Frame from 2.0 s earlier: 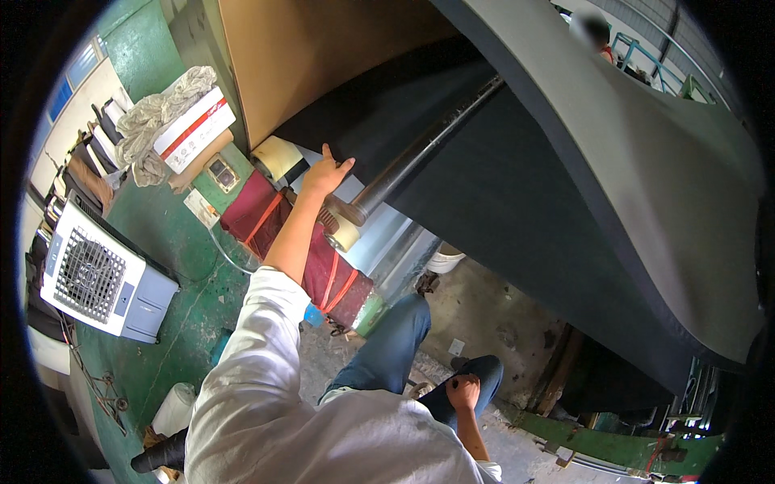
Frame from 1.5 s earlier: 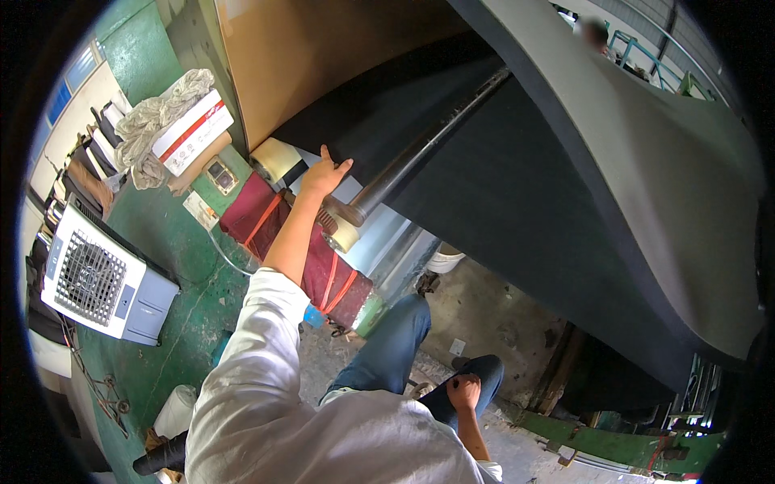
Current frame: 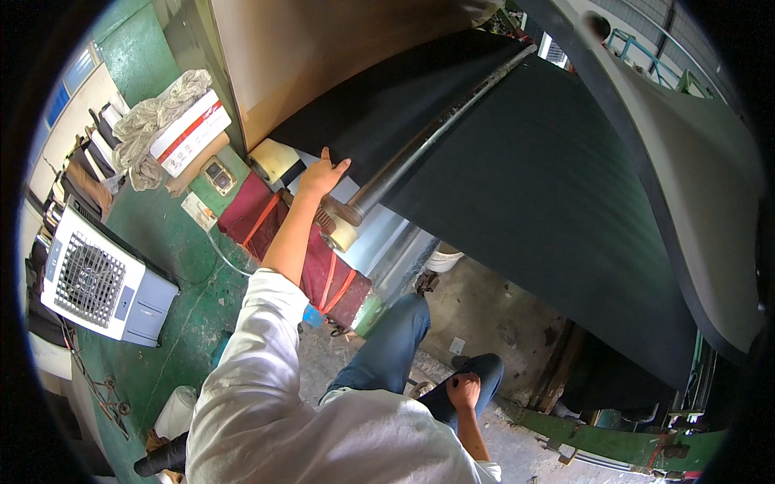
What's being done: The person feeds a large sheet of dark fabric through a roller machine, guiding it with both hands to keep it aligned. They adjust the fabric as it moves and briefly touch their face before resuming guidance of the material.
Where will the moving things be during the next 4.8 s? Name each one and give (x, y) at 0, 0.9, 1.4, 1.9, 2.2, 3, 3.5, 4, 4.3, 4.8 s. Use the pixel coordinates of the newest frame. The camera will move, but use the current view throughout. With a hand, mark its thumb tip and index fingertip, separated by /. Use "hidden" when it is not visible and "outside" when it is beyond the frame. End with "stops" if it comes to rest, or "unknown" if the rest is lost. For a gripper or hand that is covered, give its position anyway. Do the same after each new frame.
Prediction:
large dark grey and black fabric sheet: (533, 181) (533, 182) (532, 182) (532, 181) (530, 178) (522, 172) (521, 169) (515, 165) (515, 165) (507, 159)

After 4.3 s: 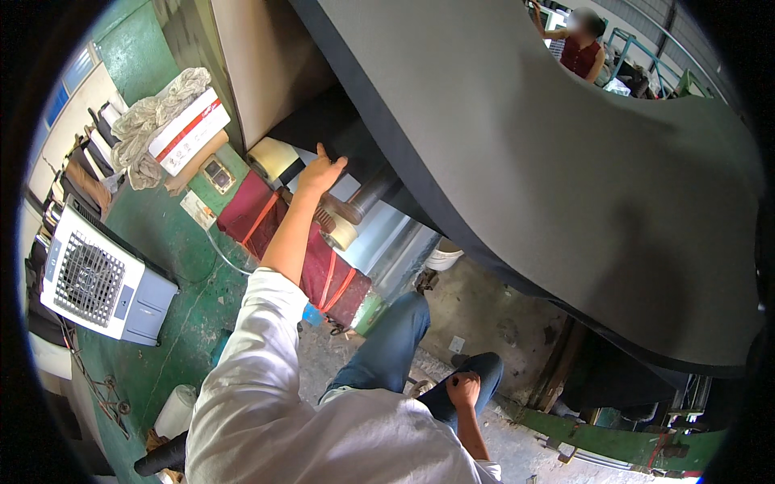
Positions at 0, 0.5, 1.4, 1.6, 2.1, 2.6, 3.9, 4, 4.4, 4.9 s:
large dark grey and black fabric sheet: (515, 163) (506, 157) (501, 155) (503, 154) (515, 162) (534, 168) (552, 188) (547, 183) (535, 173) (548, 184)
left hand: (343, 160)/(314, 145) (341, 160)/(313, 146) (340, 156)/(320, 148) (339, 156)/(324, 151) (346, 161)/(336, 162) (341, 163)/(323, 155) (329, 155)/(315, 148) (327, 154)/(313, 148) (322, 151)/(312, 148) (328, 155)/(314, 149)
right hand: (452, 378)/(455, 379) (452, 378)/(455, 379) (452, 378)/(456, 379) (452, 377)/(456, 379) (723, 139)/(725, 132) outside outside outside outside outside

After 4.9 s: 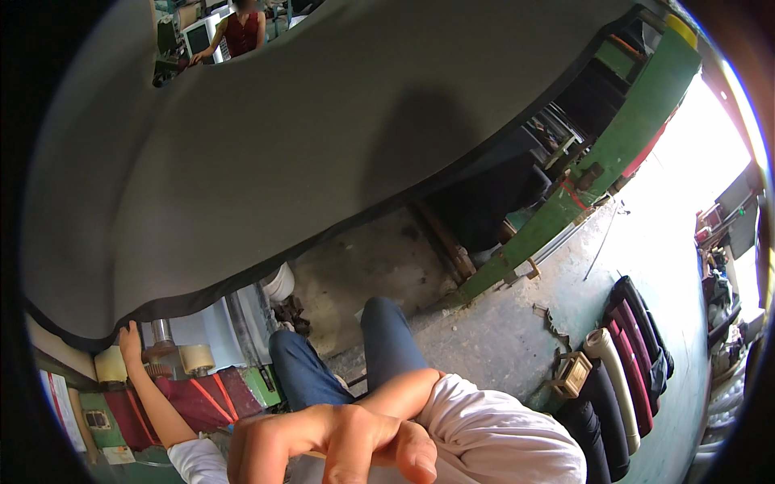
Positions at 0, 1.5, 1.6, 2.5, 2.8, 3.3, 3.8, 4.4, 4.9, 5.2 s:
large dark grey and black fabric sheet: (272, 155) (208, 175) (210, 174) (223, 155) (223, 152) (210, 176) (196, 170) (225, 153) stops
left hand: (131, 320)/(123, 327) (140, 319)/(133, 327) (142, 319)/(134, 327) (135, 312)/(117, 311) (137, 315)/(117, 315) stops
right hand: (450, 465)/outside (349, 182)/(352, 180) (315, 198)/(321, 196) (495, 125)/(493, 120) (528, 144)/(534, 144) (235, 237)/(226, 206) (255, 176)/(254, 165) (404, 97)/(401, 76) (403, 113)/(395, 85) (402, 121)/(393, 96)

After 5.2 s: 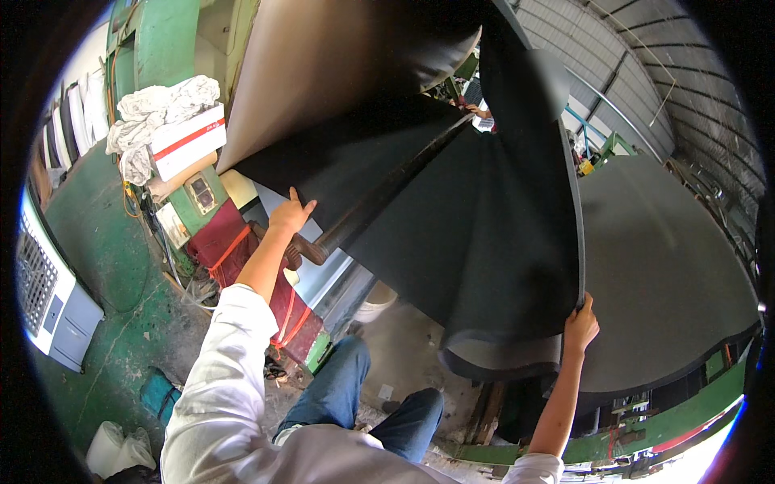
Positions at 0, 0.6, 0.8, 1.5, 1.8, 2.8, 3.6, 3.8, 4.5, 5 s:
right hand: (577, 311)/(587, 293) (569, 318)/(576, 304) (567, 319)/(575, 306) (560, 328)/(569, 316) (556, 331)/(564, 319) (550, 336)/(557, 325) (551, 343)/(556, 334) (550, 344)/(554, 334) (547, 354)/(550, 342) (538, 350)/(553, 336)

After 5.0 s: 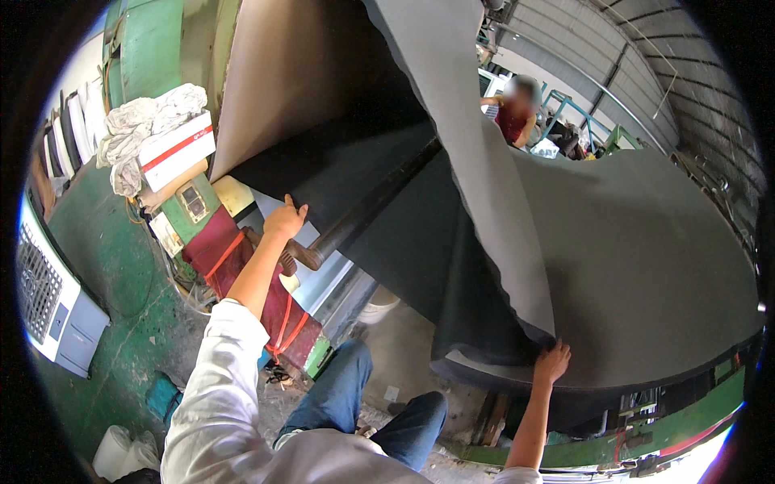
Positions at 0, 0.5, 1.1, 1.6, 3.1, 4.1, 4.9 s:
large dark grey and black fabric sheet: (490, 218) (471, 209) (467, 204) (471, 209) (467, 219) (461, 224) (461, 232)
right hand: (544, 353)/(560, 339) (478, 285)/(485, 264) (493, 297)/(498, 296) (506, 308)/(507, 309) (399, 423)/(417, 412) stops

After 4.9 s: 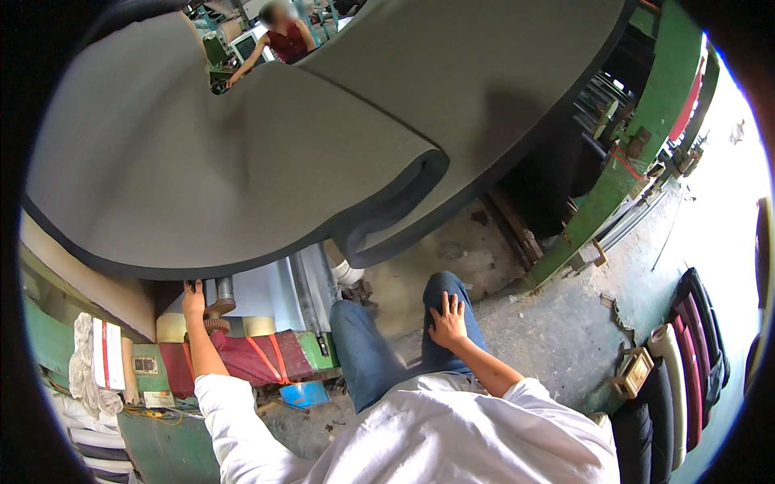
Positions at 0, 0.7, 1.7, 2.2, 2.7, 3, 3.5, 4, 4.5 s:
large dark grey and black fabric sheet: (309, 157) (312, 155) (329, 146) (329, 147) (312, 141) (302, 145) (295, 143) (301, 149) (280, 151)
left hand: (198, 278)/(183, 277) (197, 280)/(184, 281) (195, 281)/(188, 286) (196, 282)/(191, 290) (207, 284)/(204, 290) stops
right hand: (432, 327)/(433, 308) (430, 327)/(432, 307) (426, 324)/(429, 306) (429, 324)/(430, 305) (436, 326)/(438, 307) (434, 326)/(435, 306) (435, 326)/(436, 306) (430, 323)/(428, 304) (281, 259)/(276, 246)

